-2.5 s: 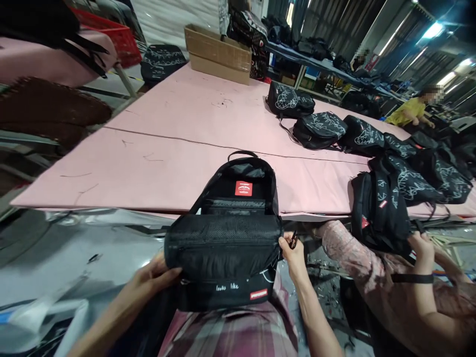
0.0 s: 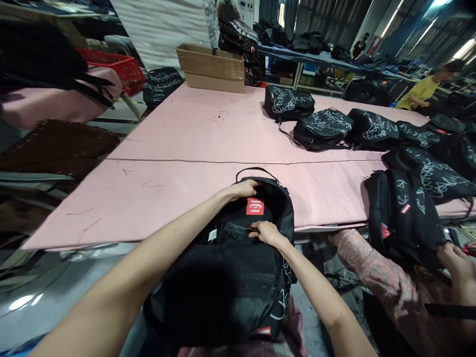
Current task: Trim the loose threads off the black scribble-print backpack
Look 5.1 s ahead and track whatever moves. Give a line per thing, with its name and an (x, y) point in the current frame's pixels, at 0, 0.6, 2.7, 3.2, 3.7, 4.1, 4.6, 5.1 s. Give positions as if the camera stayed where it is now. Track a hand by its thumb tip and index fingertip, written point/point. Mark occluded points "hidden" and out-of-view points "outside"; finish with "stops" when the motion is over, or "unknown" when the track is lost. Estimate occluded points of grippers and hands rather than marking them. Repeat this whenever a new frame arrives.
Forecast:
black scribble-print backpack: (227, 266) (233, 268) (243, 275) (250, 276) (253, 274) (229, 291) (231, 310) (223, 305)
small thread snips: hidden hidden (307, 256) (240, 332) (248, 325) (271, 305) (264, 315) (256, 328)
left hand: (253, 197)/(264, 188) (202, 214)/(205, 208) unknown
right hand: (246, 237)/(246, 232) (277, 218)/(272, 211) (301, 255)/(299, 254) (244, 335)/(223, 331) (241, 321)/(229, 325) (246, 310)/(243, 310) (278, 281)/(267, 277) (253, 326)/(244, 326)

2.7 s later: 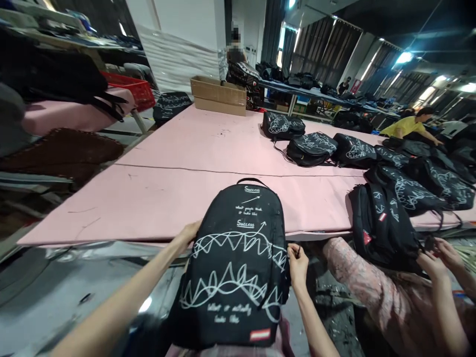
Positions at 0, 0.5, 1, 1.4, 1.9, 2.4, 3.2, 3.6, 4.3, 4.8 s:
black scribble-print backpack: (237, 266) (243, 268) (246, 264) (225, 269) (229, 271) (221, 274) (224, 267) (222, 264) (225, 257) (225, 254)
small thread snips: (295, 250) (230, 315) (238, 309) (260, 285) (254, 290) (247, 296) (253, 303) (243, 313) (230, 326) (224, 297)
right hand: (289, 249)/(288, 249) (234, 319)/(215, 313) (232, 306)/(221, 309) (239, 287)/(235, 291) (267, 252)/(259, 249) (244, 294)/(237, 294) (236, 304)/(234, 311) (228, 331)/(222, 328) (237, 315)/(221, 314) (213, 310)/(217, 309)

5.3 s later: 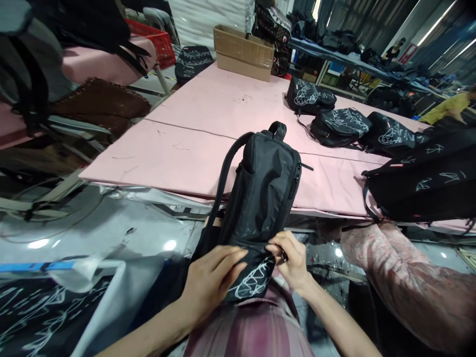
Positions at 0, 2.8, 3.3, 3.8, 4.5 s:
black scribble-print backpack: (257, 216) hidden hidden (256, 226) (254, 253)

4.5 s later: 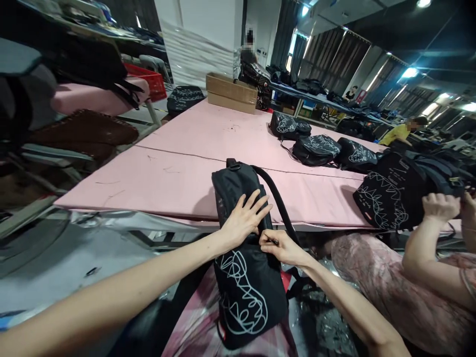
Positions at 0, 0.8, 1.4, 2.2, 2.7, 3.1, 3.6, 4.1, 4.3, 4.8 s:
black scribble-print backpack: (247, 258) (247, 243) (250, 236) (241, 242) (221, 255) (263, 183) (268, 186) (269, 187) (267, 187) (272, 183)
small thread snips: hidden (272, 266) (276, 255) (282, 241) (284, 241) (312, 224) (305, 206) (305, 209) (304, 208) (322, 179)
left hand: (257, 225)/(271, 207) (241, 262)/(243, 266) (246, 268)/(246, 276) (229, 221)/(210, 203) (197, 232)/(194, 231) (235, 215)/(231, 209) (249, 191)/(245, 169) (275, 160)/(275, 158) (278, 159)/(273, 163) (280, 150)/(273, 162)
right hand: (260, 249)/(264, 250) (269, 264)/(267, 264) (275, 270)/(269, 277) (270, 236)/(267, 236) (273, 240)/(267, 242) (286, 218)/(299, 192) (292, 201)/(292, 191) (295, 206)/(292, 197) (297, 207)/(292, 200) (314, 178)/(310, 170)

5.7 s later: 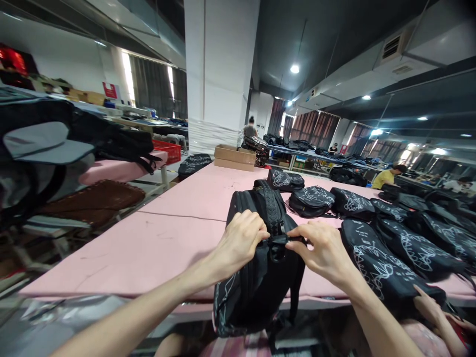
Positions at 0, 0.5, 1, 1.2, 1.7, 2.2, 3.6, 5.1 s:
black scribble-print backpack: (257, 263) (253, 265) (253, 266) (256, 266) (253, 246) (262, 241) (258, 265) (256, 262)
small thread snips: hidden hidden hidden hidden hidden (292, 233) hidden (313, 220)
left hand: (264, 229)/(259, 240) (261, 228)/(256, 240) (252, 200)/(255, 207) (274, 196)/(282, 203) (264, 180)/(246, 192) (279, 221)/(280, 221) (250, 247)/(240, 219) (279, 244)/(287, 225)
right hand: (285, 241)/(288, 238) (284, 244)/(285, 243) (285, 246)/(285, 245) (286, 251)/(286, 247) (306, 232)/(302, 230) (293, 237)/(291, 233) (306, 230)/(296, 224) (310, 222)/(310, 218)

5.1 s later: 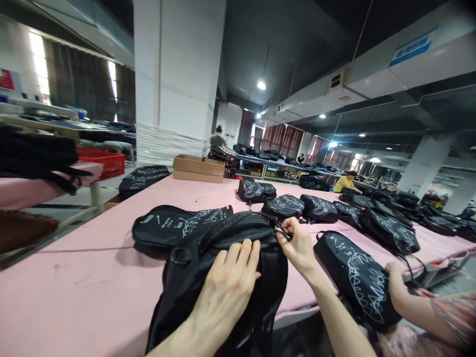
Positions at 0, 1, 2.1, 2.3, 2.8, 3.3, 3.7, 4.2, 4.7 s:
black scribble-print backpack: (223, 290) (214, 309) (207, 310) (205, 312) (204, 311) (200, 314) (208, 321) (214, 318) (214, 325)
small thread snips: (283, 231) (235, 224) (239, 211) (239, 216) (241, 220) (237, 223) (237, 220) (217, 235) hidden
left hand: (249, 263)/(257, 241) (225, 304)/(238, 257) (194, 256)/(190, 272) (191, 259)/(190, 258) (191, 248)/(198, 251) (170, 264)/(179, 277) (189, 248)/(196, 257) (188, 250)/(185, 262) (186, 253)/(185, 264)
right hand: (280, 233)/(280, 229) (223, 240)/(224, 239) (226, 219)/(243, 226) (225, 221)/(243, 228) (227, 225)/(244, 234) (225, 229)/(244, 237) (228, 233)/(230, 218) (213, 254)/(207, 246) (207, 262)/(210, 260)

